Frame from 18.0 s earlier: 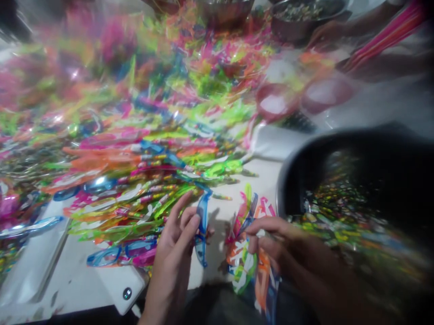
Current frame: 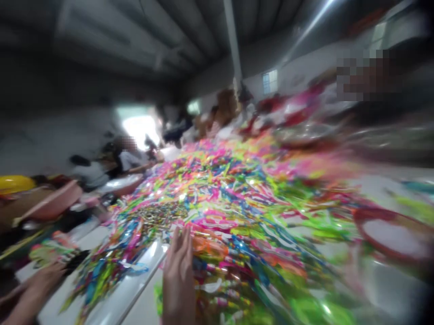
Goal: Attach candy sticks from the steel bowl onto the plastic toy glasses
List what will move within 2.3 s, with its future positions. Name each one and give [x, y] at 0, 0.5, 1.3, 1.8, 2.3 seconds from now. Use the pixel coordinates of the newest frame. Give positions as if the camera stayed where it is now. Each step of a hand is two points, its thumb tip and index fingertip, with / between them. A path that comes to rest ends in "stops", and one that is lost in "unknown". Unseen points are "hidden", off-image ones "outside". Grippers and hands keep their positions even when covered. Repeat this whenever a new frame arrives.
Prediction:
orange and white toy glasses: hidden hidden [307, 316] outside [289, 322]
left hand: [191, 246]/[188, 231] [268, 310]/[260, 313] outside/[270, 281] outside outside

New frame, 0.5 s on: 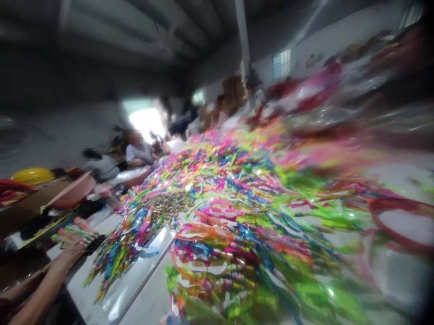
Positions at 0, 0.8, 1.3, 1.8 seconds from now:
orange and white toy glasses: hidden [317, 303] outside [298, 306]
blue toy glasses: hidden [302, 312] outside outside
left hand: [276, 294]/[268, 297] outside/[279, 268] outside [312, 312]/outside

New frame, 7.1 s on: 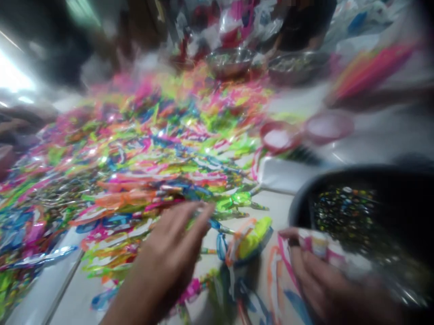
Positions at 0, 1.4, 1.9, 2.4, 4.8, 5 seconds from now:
bunch of white-capped candy sticks: [325, 251] [313, 267] [304, 288] [298, 296] [319, 271] [318, 269]
orange and white toy glasses: [237, 242] [242, 261] [259, 273] [247, 273] hidden hidden
single wrapped candy stick: hidden [277, 255] [268, 269] [268, 271] hidden hidden
left hand: [193, 229]/[213, 203] [250, 293]/[247, 277] [257, 288]/[262, 279] [244, 289]/[250, 268] [235, 289]/[250, 263] [251, 289]/[253, 273]
right hand: [294, 254]/[290, 257] [276, 260]/[269, 254] [280, 297]/[270, 268] [278, 310]/[267, 279] [275, 255]/[259, 235] [274, 259]/[259, 236]

